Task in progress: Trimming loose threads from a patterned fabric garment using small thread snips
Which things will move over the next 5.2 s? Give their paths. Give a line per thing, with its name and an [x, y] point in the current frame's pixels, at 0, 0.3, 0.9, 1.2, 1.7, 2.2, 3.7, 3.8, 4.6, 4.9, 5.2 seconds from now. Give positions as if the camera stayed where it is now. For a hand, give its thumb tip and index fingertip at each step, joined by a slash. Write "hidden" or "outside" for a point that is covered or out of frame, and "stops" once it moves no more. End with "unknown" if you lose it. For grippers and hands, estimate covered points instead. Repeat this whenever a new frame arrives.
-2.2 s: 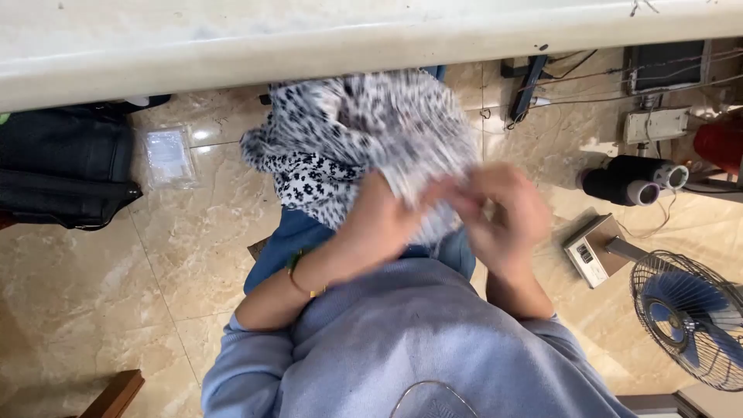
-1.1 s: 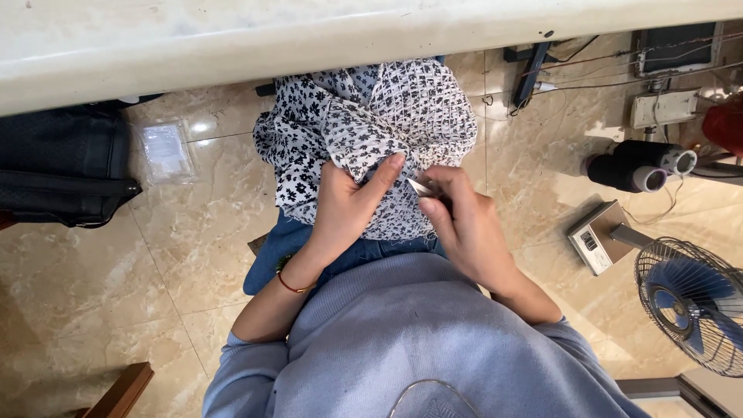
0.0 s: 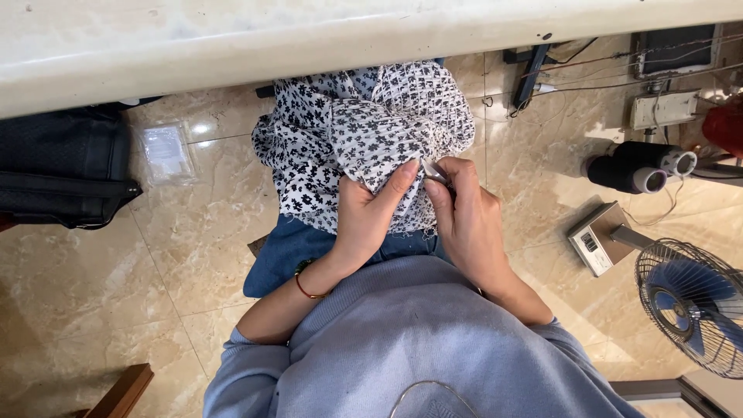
black-and-white floral garment: [367, 142] [367, 141] [366, 141] [366, 141] [367, 142] [367, 144] [360, 149] stops
small metal thread snips: [435, 175] [438, 175] [442, 191] [435, 173] [468, 158] [517, 135] [403, 197] [406, 203] [420, 198] [437, 185] [542, 122]
left hand: [415, 164]/[403, 207] [418, 164]/[404, 206] [419, 165]/[408, 201] [416, 168]/[403, 204] [421, 169]/[399, 215] [402, 182]/[387, 219] [355, 201]/[341, 186] [356, 203]/[339, 183] [381, 216]/[375, 181] [380, 216]/[383, 194] [387, 229]/[393, 204]
right hand: [431, 182]/[438, 170] [432, 180]/[438, 168] [446, 167]/[417, 181] [436, 178]/[429, 173] [475, 162]/[447, 156] [492, 110]/[495, 118] [374, 182]/[374, 181] [381, 189]/[379, 190] [380, 192]/[381, 184] [396, 177]/[403, 178] [530, 87]/[521, 101]

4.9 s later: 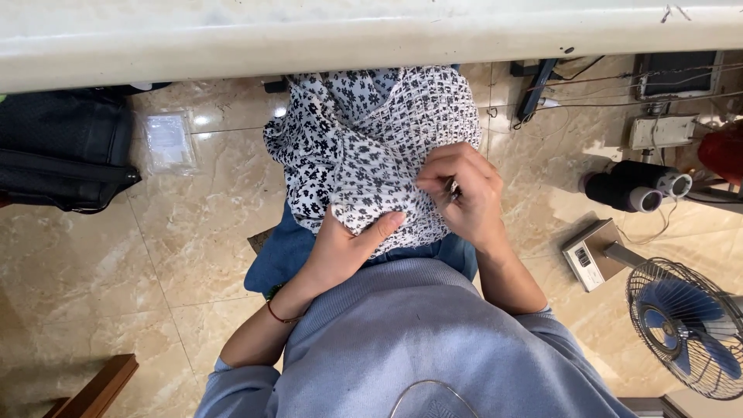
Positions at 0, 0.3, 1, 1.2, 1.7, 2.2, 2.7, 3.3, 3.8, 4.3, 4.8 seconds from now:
small metal thread snips: [452, 188] [561, 132] [627, 117] [642, 115] [528, 134] [435, 192] [439, 190] [444, 184] [435, 173] [411, 189] [410, 187]
left hand: [393, 215]/[396, 193] [399, 228]/[405, 204] [382, 215]/[329, 204] [352, 209]/[319, 201] [372, 194]/[372, 197] [382, 182]/[372, 193] [388, 196]/[364, 240] [393, 205]/[386, 184] [393, 205]/[391, 190] [393, 203]/[392, 188] [396, 208]/[390, 189]
right hand: [411, 177]/[418, 178] [552, 97]/[541, 110] [646, 87]/[628, 86] [669, 86]/[665, 90] [514, 103]/[506, 113] [397, 174]/[396, 164] [407, 162]/[396, 157] [400, 171]/[402, 171] [421, 183]/[428, 147] [415, 196]/[391, 171] [413, 195]/[388, 171]

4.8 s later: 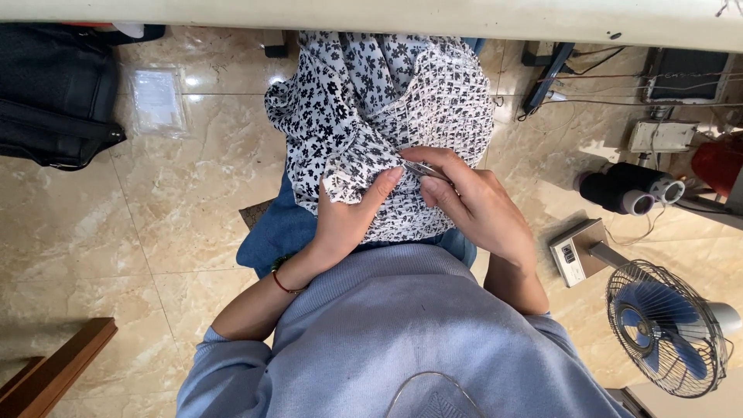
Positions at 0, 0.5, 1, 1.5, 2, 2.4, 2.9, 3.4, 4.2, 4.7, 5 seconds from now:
small metal thread snips: [425, 170] [425, 172] [433, 158] [487, 156] [450, 181] [468, 170] [497, 138] [454, 157] [478, 157] [448, 166] [439, 163]
left hand: [403, 191]/[397, 170] [392, 180]/[382, 154] [397, 195]/[390, 170] [395, 203]/[385, 172] [400, 197]/[395, 169] [406, 180]/[396, 148] [408, 187]/[387, 162] [407, 179]/[398, 157] [402, 173]/[390, 151] [396, 178]/[392, 158] [398, 175]/[394, 156]
right hand: [427, 178]/[403, 151] [425, 176]/[401, 149] [430, 163]/[411, 152] [449, 129]/[452, 133] [406, 171]/[409, 153] [413, 164]/[418, 157] [473, 106]/[466, 112] [418, 137]/[414, 144] [431, 138]/[434, 141] [443, 174]/[424, 136] [437, 174]/[416, 141]

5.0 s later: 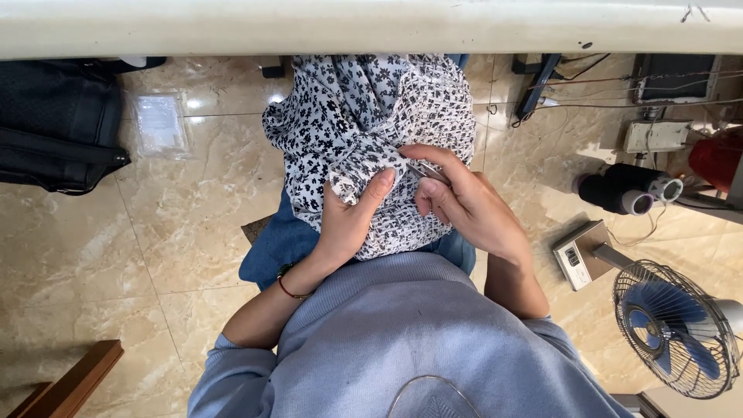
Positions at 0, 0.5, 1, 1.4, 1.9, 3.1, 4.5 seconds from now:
small metal thread snips: [428, 171] [430, 171] [427, 165] [424, 168] [453, 184] [513, 223] [464, 166]
left hand: [391, 184]/[387, 166] [396, 184]/[394, 164] [397, 179]/[397, 160] [399, 175]/[393, 158] [397, 206]/[374, 168] [421, 233]/[403, 245] [399, 186]/[350, 163]
right hand: [428, 181]/[405, 151] [426, 179]/[405, 155] [429, 169]/[411, 152] [419, 175]/[404, 151] [407, 181]/[413, 140] [492, 227]/[482, 231] [460, 174]/[443, 143]

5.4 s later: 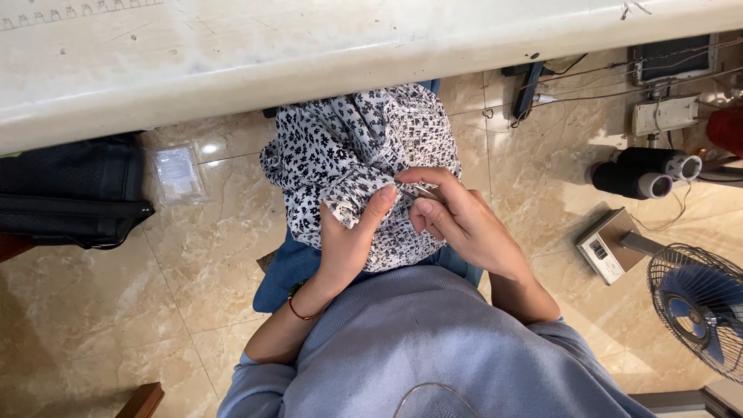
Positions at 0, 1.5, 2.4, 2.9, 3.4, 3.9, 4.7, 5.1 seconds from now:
black-and-white floral garment: [362, 172] [362, 171] [394, 162] [380, 163] [380, 169] [374, 169] stops
small metal thread snips: [423, 193] [448, 199] [482, 181] [466, 182] [521, 143] [514, 148] [474, 145] [464, 183]
left hand: [381, 211]/[342, 189] [389, 214]/[346, 199] [441, 183]/[410, 174] [397, 193]/[362, 173] [408, 172]/[342, 171] [400, 164]/[376, 163] [408, 168]/[367, 168] [404, 170]/[363, 164]
right hand: [422, 201]/[401, 177] [402, 192]/[404, 179] [450, 156]/[448, 162] [442, 148]/[440, 156] [501, 118]/[497, 126] [513, 119]/[502, 103] [443, 126]/[437, 134] [413, 166]/[423, 148]

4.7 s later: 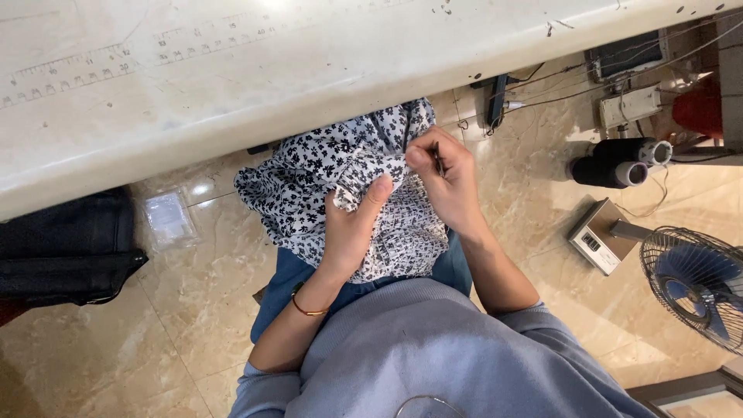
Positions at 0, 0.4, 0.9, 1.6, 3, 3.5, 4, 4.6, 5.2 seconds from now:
black-and-white floral garment: [346, 193] [347, 192] [348, 191] [353, 195] [357, 189] [355, 186] [349, 180] [358, 182] [356, 179]
small metal thread snips: [438, 159] [432, 195] [448, 162] [460, 183] [466, 173] [466, 129] [457, 181] [451, 182] [441, 154]
left hand: [381, 187]/[346, 191] [377, 190]/[341, 188] [379, 181]/[323, 194] [381, 185]/[339, 164] [367, 146]/[348, 162] [316, 245]/[322, 241] [368, 246]/[361, 203] [303, 196]/[328, 188] [327, 205]/[332, 197]
right hand: [407, 145]/[402, 152] [384, 185]/[390, 167] [425, 168]/[447, 134] [424, 161]/[427, 165] [446, 155]/[442, 112] [455, 115]/[469, 82] [424, 176]/[428, 168] [415, 165]/[416, 127] [403, 143]/[405, 146]

